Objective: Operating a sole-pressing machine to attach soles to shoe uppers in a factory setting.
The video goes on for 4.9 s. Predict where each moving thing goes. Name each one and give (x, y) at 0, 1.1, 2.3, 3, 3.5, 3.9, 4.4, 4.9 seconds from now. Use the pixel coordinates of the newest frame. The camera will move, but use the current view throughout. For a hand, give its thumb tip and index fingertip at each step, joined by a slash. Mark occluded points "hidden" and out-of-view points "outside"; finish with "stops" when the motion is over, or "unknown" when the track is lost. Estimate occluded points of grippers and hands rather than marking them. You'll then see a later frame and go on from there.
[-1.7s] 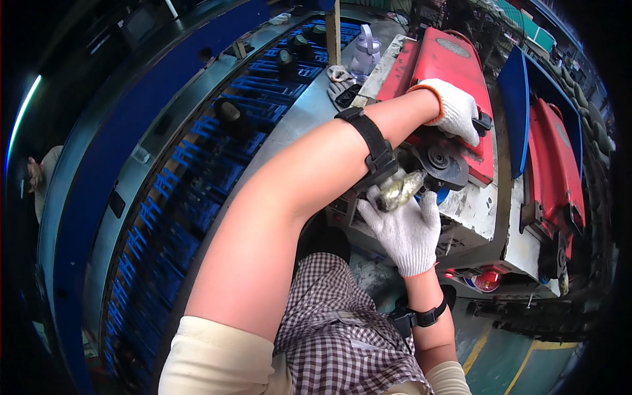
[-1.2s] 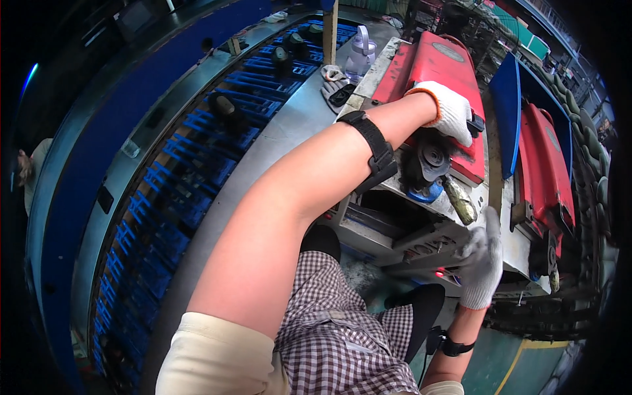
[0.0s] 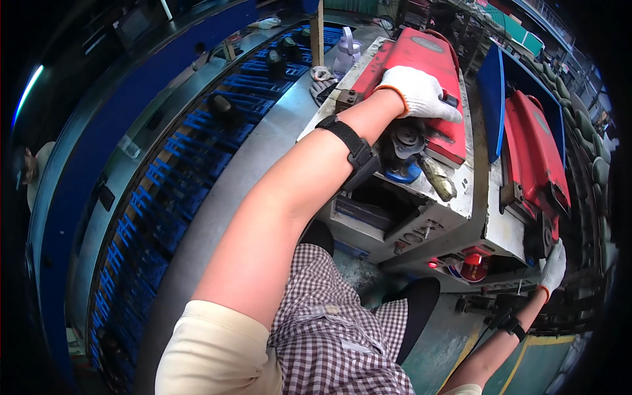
red press lid with black handle: (534, 158) (536, 157) (585, 132) (552, 105) stops
tape-wrapped locking lever: (436, 178) (543, 253) (539, 258) (539, 258) (447, 164) (450, 174) (452, 174) (440, 166)
black shoe on green last: hidden hidden (550, 174) (433, 120) (210, 144) (193, 147) (196, 130) (201, 127)
left hand: (459, 121)/(430, 105) (517, 206)/(534, 199) (592, 114)/(596, 98) (398, 184)/(409, 145) (222, 162)/(220, 154) (202, 142)/(201, 145) (211, 131)/(189, 135) (254, 172)/(238, 155)
right hand: (559, 243)/(560, 239) (525, 251)/(540, 247) (571, 178)/(559, 183) (482, 180)/(455, 137) (439, 165)/(442, 142) (445, 166)/(443, 152) (448, 167)/(446, 155) (429, 157)/(436, 149)

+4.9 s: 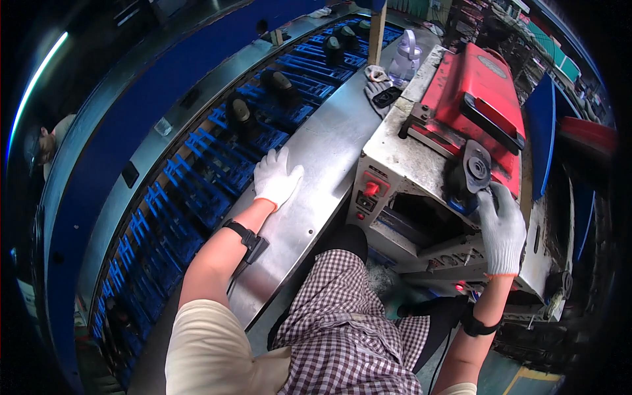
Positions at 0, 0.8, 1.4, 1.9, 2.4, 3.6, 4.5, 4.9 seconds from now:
tape-wrapped locking lever: (489, 197) (485, 193) (490, 195) (498, 197) (496, 192) (497, 214) stops
black shoe on green last: hidden (142, 223) (133, 217) (139, 215) (193, 203) (555, 272) (558, 300) (563, 299)
left hand: (299, 170)/(283, 148) (294, 165)/(283, 148) (152, 211)/(139, 219) (151, 203)/(143, 216) (196, 223)/(201, 211) (528, 302)/(539, 261) (510, 331)/(527, 310) (511, 342)/(534, 317)
right hand: (489, 193)/(495, 185) (480, 191)/(490, 187) (483, 192)/(490, 185) (489, 195)/(493, 189) (486, 191)/(493, 187) (513, 310)/(537, 283) (517, 324)/(533, 312) (538, 335)/(554, 318)

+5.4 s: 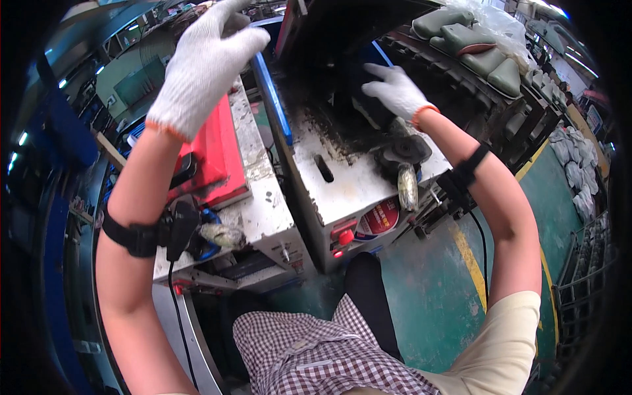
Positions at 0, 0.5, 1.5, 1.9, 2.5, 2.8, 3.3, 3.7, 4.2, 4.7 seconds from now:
red press lid with black handle: (209, 158) (209, 158) (209, 158) (209, 158) (209, 158) (209, 158) (186, 147) (172, 152) (170, 160) (170, 160)
red press lid with black handle: (341, 25) (347, 22) (352, 81) (346, 87) (330, 79) (324, 79) (323, 79) (347, 83) (350, 76) (353, 75)
tape-wrapped locking lever: (407, 186) (407, 186) (404, 178) (435, 167) (447, 163) (447, 163) (447, 163) (447, 163) hidden hidden
black shoe on green last: (363, 94) (358, 109) hidden hidden hidden hidden hidden hidden hidden hidden
left hand: (270, 33)/(258, 3) outside (362, 107)/(376, 72) (358, 137)/(374, 103) (356, 162)/(362, 124) (176, 179)/(171, 162) (193, 172)/(178, 177) (205, 167)/(188, 172) (207, 166)/(189, 166) (207, 163)/(191, 166)
right hand: (369, 86)/(370, 66) (343, 116)/(342, 87) (394, 196)/(387, 181) (448, 161)/(445, 147) (389, 121)/(392, 104) (384, 117)/(385, 105) (385, 114)/(384, 104) (397, 113)/(397, 104) (400, 111)/(398, 99) (402, 112)/(400, 98)

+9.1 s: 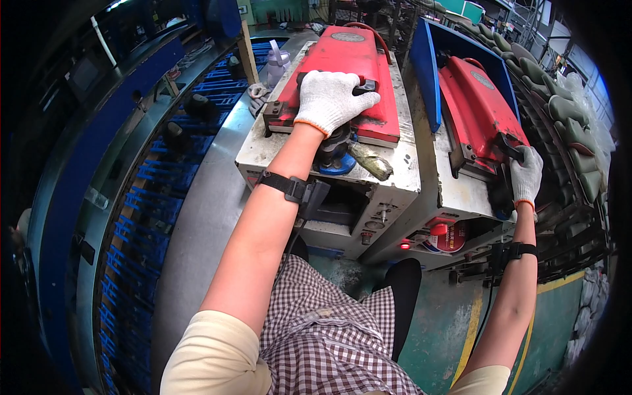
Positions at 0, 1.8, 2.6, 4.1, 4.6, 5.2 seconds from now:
red press lid with black handle: (343, 75) (342, 75) (344, 75) (355, 50) (364, 7) (344, 15)
black shoe on green last: hidden hidden hidden (322, 92) (337, 89) (328, 79)
left hand: (376, 100)/(353, 90) (376, 100)/(353, 89) (376, 100)/(354, 90) (365, 23)/(362, 11) outside (258, 81)/(270, 80)
right hand: (516, 160)/(519, 149) (516, 160)/(519, 149) (518, 161)/(519, 149) (334, 141)/(331, 131) (317, 93)/(339, 70) (372, 71)/(351, 64)

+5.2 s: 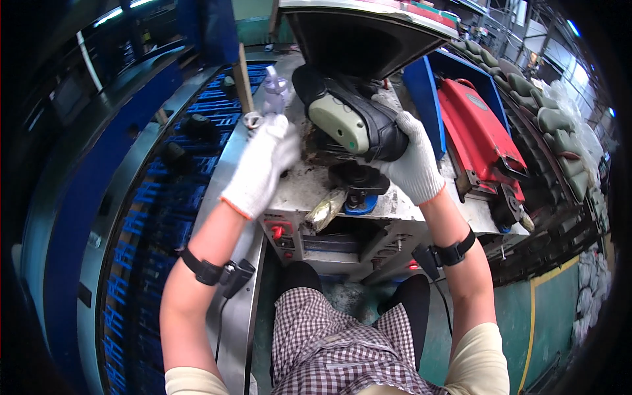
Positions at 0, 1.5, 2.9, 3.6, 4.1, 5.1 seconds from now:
red press lid with black handle: (365, 35) (365, 35) (365, 35) (365, 35) (365, 35) (367, 87)
black shoe on green last: (349, 114) (160, 195) stops
black shoe on green last: hidden (115, 317) (135, 311) (268, 175) (356, 113) (362, 128)
left hand: (282, 117)/(287, 113) (172, 237)/(165, 233) (132, 319)/(130, 312) (232, 189)/(261, 161) (262, 59)/(247, 38) (391, 66)/(388, 67)
right hand: (401, 111)/(373, 100) (396, 183)/(395, 165) (406, 175)/(408, 161) (295, 188)/(294, 133) (343, 102)/(359, 93) (350, 226)/(337, 228)

